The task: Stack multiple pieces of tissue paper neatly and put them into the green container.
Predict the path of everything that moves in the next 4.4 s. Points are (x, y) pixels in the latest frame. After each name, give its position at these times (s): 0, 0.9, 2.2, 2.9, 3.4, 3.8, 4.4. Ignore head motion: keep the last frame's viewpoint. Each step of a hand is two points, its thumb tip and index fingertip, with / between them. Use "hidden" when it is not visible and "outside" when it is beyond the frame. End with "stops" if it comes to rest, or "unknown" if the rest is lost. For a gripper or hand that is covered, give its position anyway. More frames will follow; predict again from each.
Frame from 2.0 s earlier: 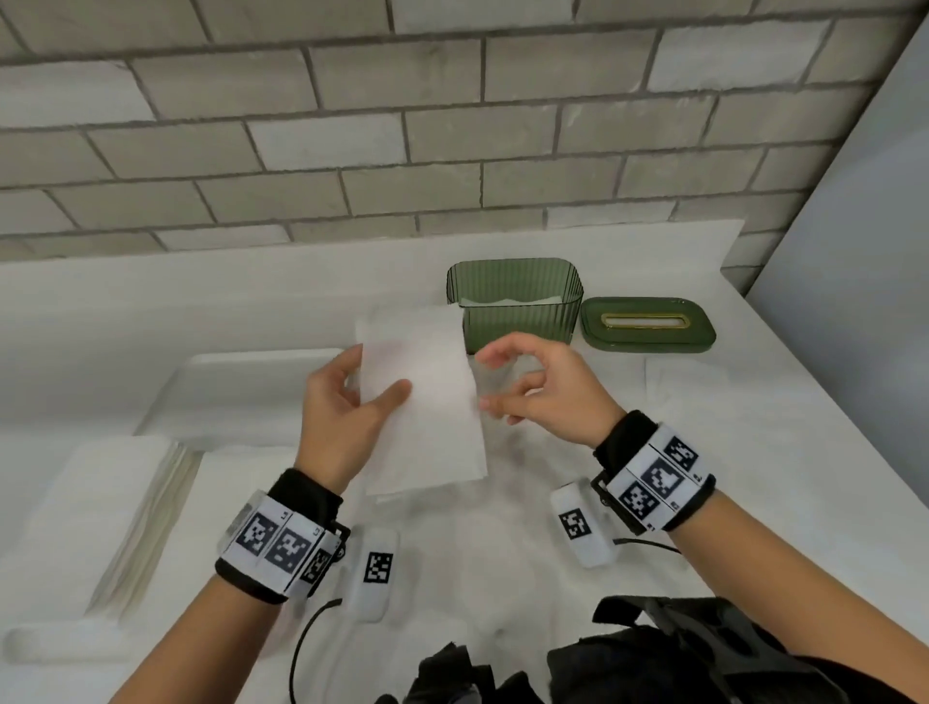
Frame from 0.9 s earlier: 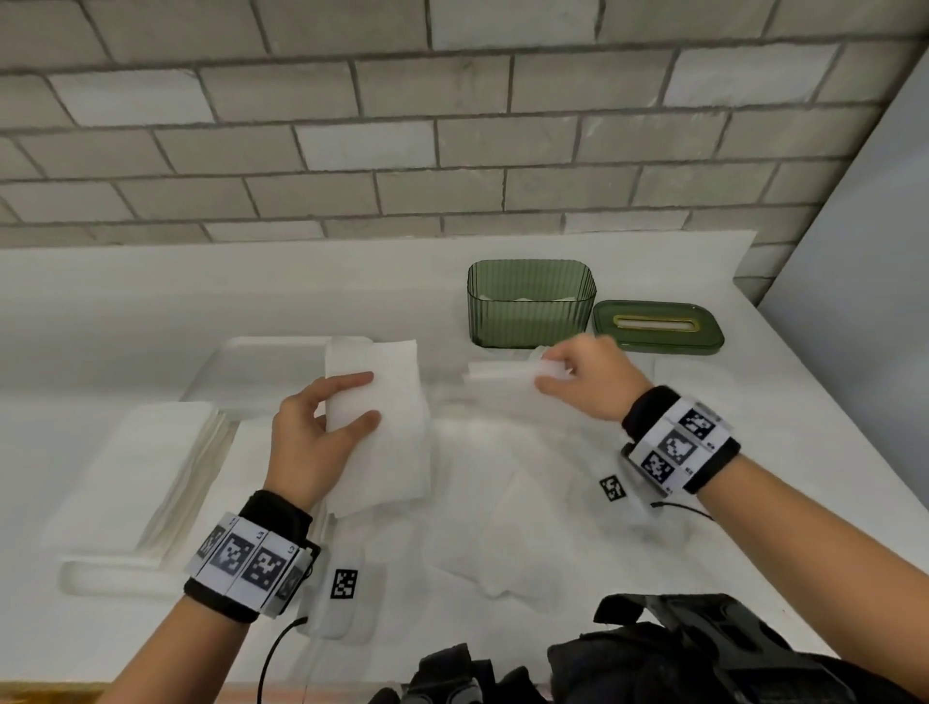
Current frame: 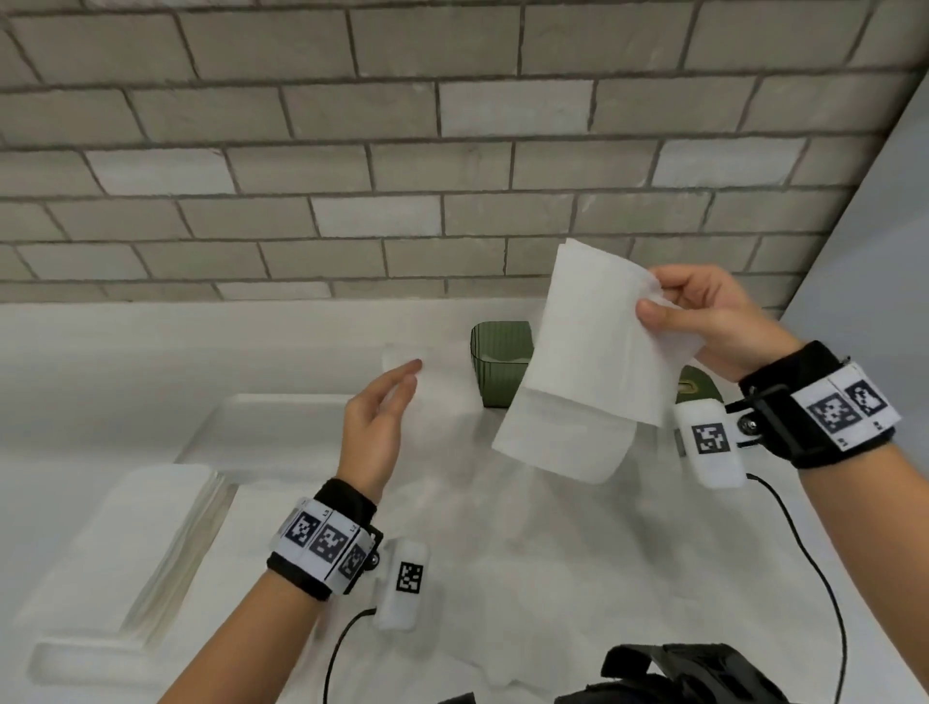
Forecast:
white tissue paper stack: (421, 395) (515, 406) (541, 412) (536, 395) (537, 411) (529, 393) (522, 394)
left hand: (410, 378)/(423, 362) (484, 383)/(494, 372) (467, 366)/(466, 346) (493, 365)/(494, 352) (494, 395)/(495, 359) (468, 334)/(467, 384) (450, 355)/(462, 350)
right hand: (636, 308)/(615, 296) (587, 405)/(583, 387) (578, 369)/(569, 352) (555, 345)/(559, 322) (559, 340)/(566, 315) (541, 349)/(550, 323) (543, 356)/(549, 325)

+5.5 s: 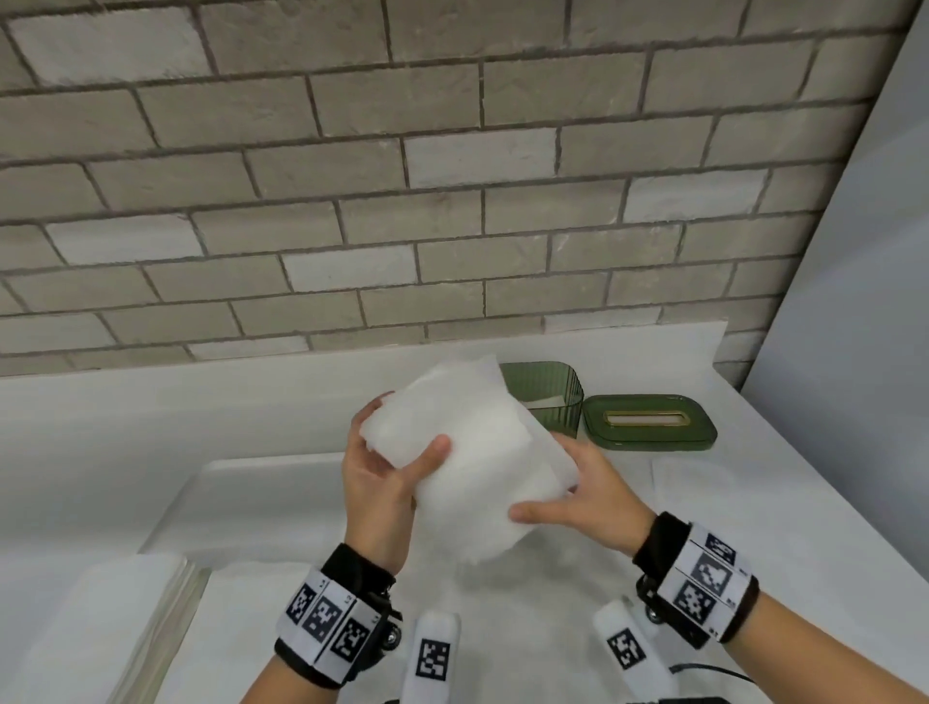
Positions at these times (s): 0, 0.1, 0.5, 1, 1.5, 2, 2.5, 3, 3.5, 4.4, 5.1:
white tissue paper stack: (472, 457) (482, 468) (508, 520) (509, 506) (516, 527) (513, 521) (521, 540) (526, 545) (518, 534) (526, 547) (513, 459)
left hand: (446, 447)/(402, 405) (455, 474)/(429, 441) (490, 550)/(481, 522) (476, 536)/(470, 505) (485, 521)/(465, 479) (493, 547)/(461, 523) (508, 560)/(472, 522) (506, 558)/(500, 533) (514, 554)/(488, 540) (485, 586)/(518, 530) (470, 485)/(479, 470)
right hand: (514, 515)/(513, 441) (540, 500)/(539, 450) (547, 538)/(553, 502) (544, 525)/(552, 492) (556, 543)/(557, 508) (544, 544)/(550, 507) (548, 548)/(550, 519) (571, 543)/(551, 522) (529, 553)/(547, 519) (548, 554)/(541, 524) (552, 481)/(546, 448)

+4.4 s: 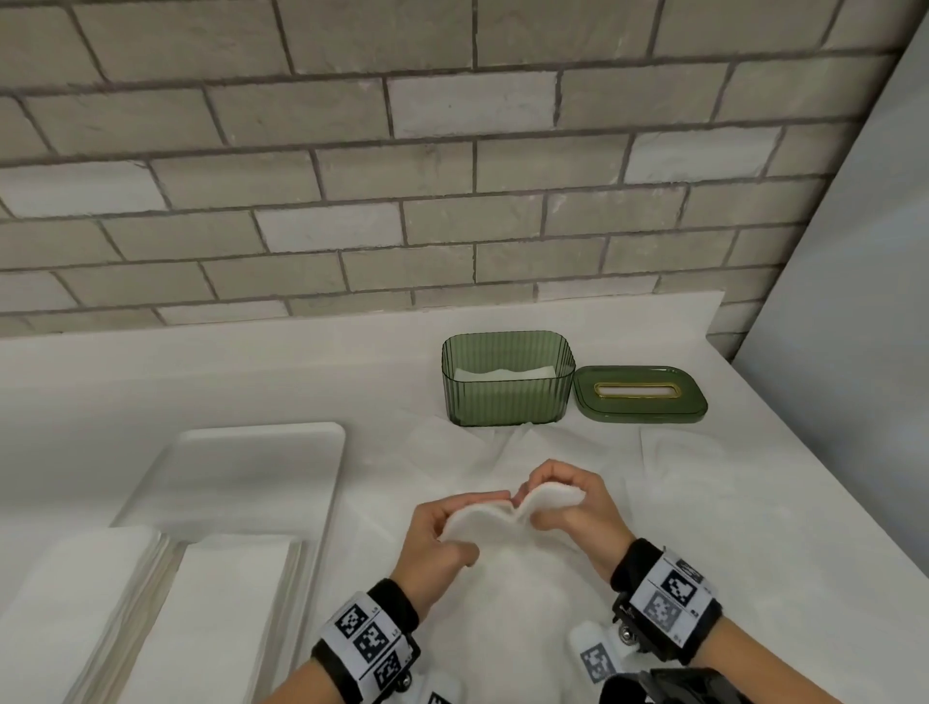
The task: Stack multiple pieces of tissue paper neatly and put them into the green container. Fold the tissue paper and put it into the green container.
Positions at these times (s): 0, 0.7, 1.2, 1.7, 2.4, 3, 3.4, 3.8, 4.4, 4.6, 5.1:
white tissue paper stack: (512, 521) (501, 434) (509, 357) (510, 380) (515, 381) (507, 372) stops
white tissue paper stack: hidden hidden hidden hidden hidden (479, 453) (479, 453) (508, 464) (484, 453) (461, 441) (517, 460)
left hand: (470, 560)/(505, 505) (457, 459)/(466, 444) (470, 363)/(472, 362) (486, 375)/(479, 378) (498, 368)/(494, 376) (528, 486)/(507, 445) (531, 521)/(514, 448) (535, 507)/(514, 458) (462, 429)/(426, 404) (442, 429)/(435, 400) (451, 390)/(478, 386)
right hand: (535, 529)/(528, 498) (541, 455)/(536, 421) (545, 349)/(543, 335) (536, 373)/(538, 368) (509, 366)/(527, 382) (587, 440)/(584, 437) (564, 463)/(594, 419) (567, 467)/(583, 438) (578, 413)/(580, 413) (581, 493)/(581, 483) (516, 378)/(516, 371)

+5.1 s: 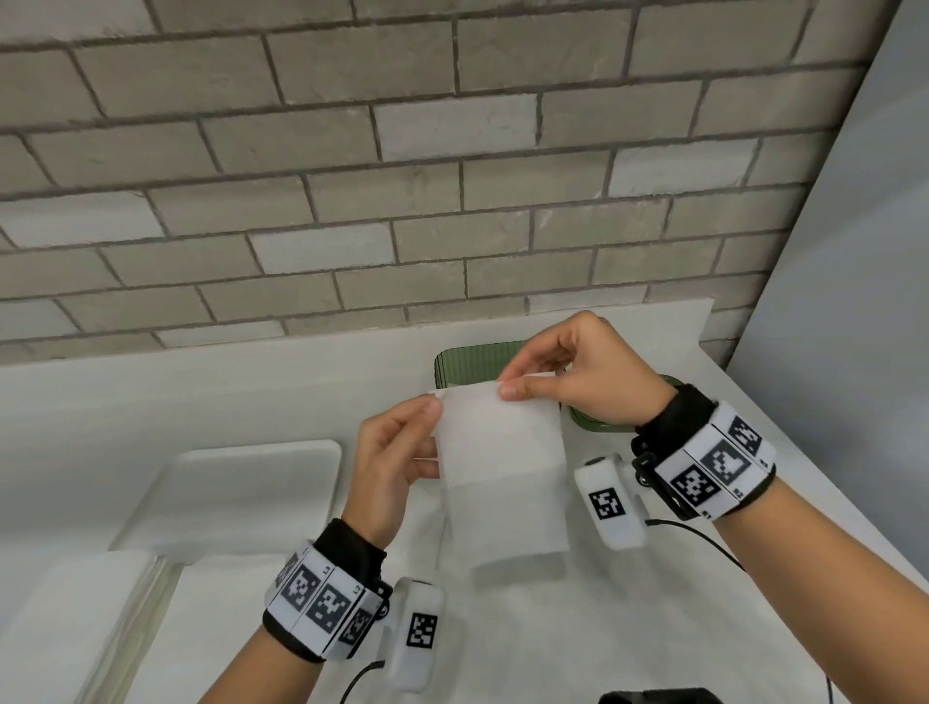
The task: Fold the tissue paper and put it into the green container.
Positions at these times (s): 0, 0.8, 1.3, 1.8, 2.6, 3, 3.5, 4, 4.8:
white tissue paper stack: (502, 472) (436, 472) (434, 469) (470, 503) (399, 466) (400, 483) (407, 496) (376, 446) (387, 454)
left hand: (437, 404)/(465, 400) (414, 444)/(414, 429) (416, 451)/(413, 434) (444, 445)/(433, 390) (371, 434)/(368, 412) (382, 462)/(376, 438) (395, 478)/(391, 458) (365, 438)/(356, 401) (366, 440)/(340, 400)
right hand: (501, 391)/(501, 384) (541, 470)/(573, 437) (551, 448)/(543, 441) (490, 441)/(470, 420) (541, 475)/(546, 445) (533, 491)/(548, 463) (535, 487)/(557, 446) (497, 465)/(519, 464) (454, 439)/(469, 399)

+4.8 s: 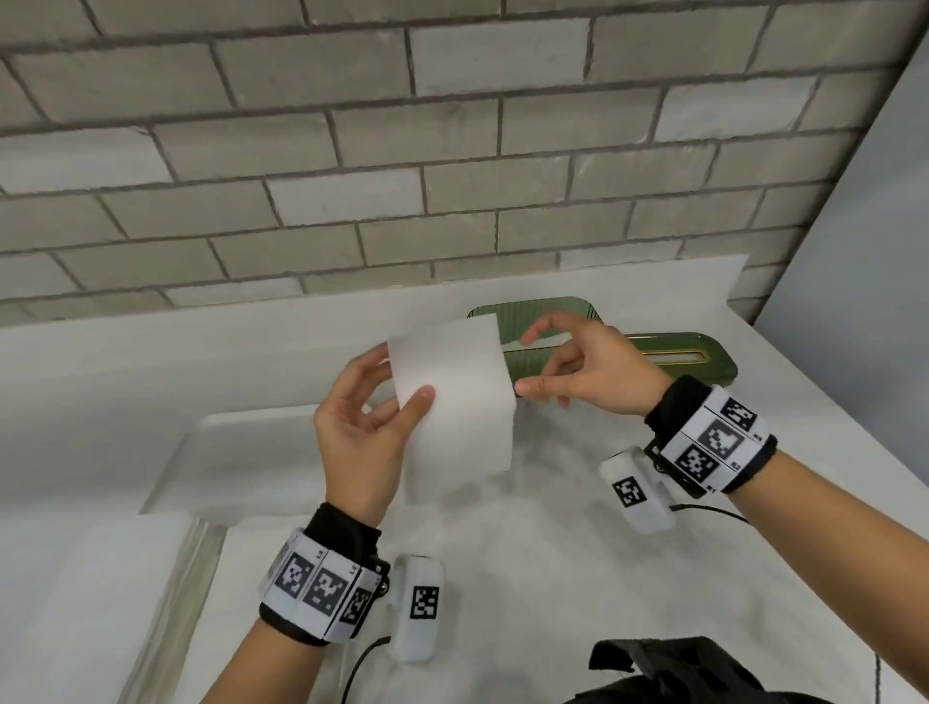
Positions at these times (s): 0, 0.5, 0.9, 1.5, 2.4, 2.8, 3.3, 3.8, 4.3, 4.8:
white tissue paper stack: (456, 406) (435, 464) (434, 493) (563, 584) (566, 499) (579, 534) (570, 532) (567, 518) (543, 344) (538, 332)
left hand: (428, 393)/(399, 351) (404, 441)/(382, 408) (415, 479)/(410, 440) (499, 456)/(527, 444) (528, 507)/(516, 475) (547, 556)/(550, 511) (530, 541)/(531, 514) (527, 541)/(532, 501) (497, 358)/(462, 315) (497, 332)/(498, 327)
right hand: (517, 392)/(527, 352) (545, 609)/(556, 562) (577, 592)/(549, 579) (531, 496)/(519, 419) (597, 507)/(622, 475) (596, 556)/(606, 514) (636, 552)/(623, 514) (619, 538)/(612, 505) (592, 343)/(624, 304) (577, 331)/(570, 332)

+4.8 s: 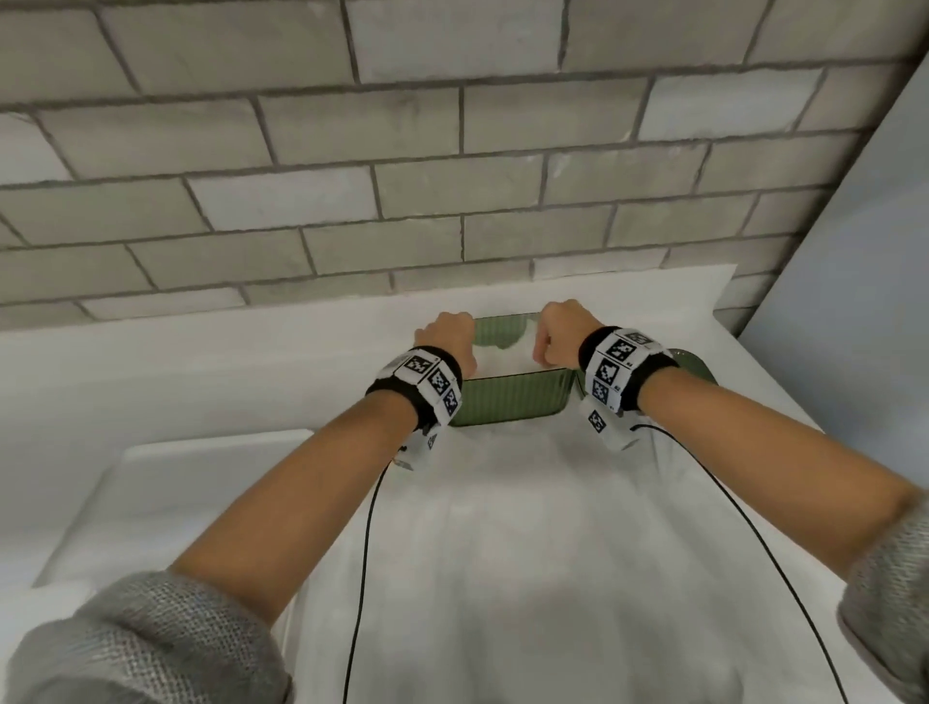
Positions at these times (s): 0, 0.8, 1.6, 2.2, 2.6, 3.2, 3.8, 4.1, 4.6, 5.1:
white tissue paper stack: (505, 357) (529, 378) (529, 378) (529, 378) hidden hidden hidden hidden hidden hidden
white tissue paper stack: hidden hidden outside (799, 582) (644, 513) (536, 477) (559, 482) (564, 513) (541, 514) (552, 533)
left hand: (461, 355)/(462, 349) (497, 346)/(488, 373) outside (743, 517)/(752, 528) (590, 434)/(571, 412) (501, 444)/(497, 405) (498, 454)/(488, 381) (497, 456)/(488, 384) (459, 436)/(459, 385) (478, 432)/(503, 424)
right hand: (550, 353)/(543, 353) (546, 312)/(543, 349) outside/(814, 634) (855, 597)/(885, 612) (837, 580)/(831, 573) (602, 496)/(604, 469) (558, 450)/(567, 421) (554, 436)/(563, 396) (555, 447)/(567, 432) (534, 429)/(546, 415)

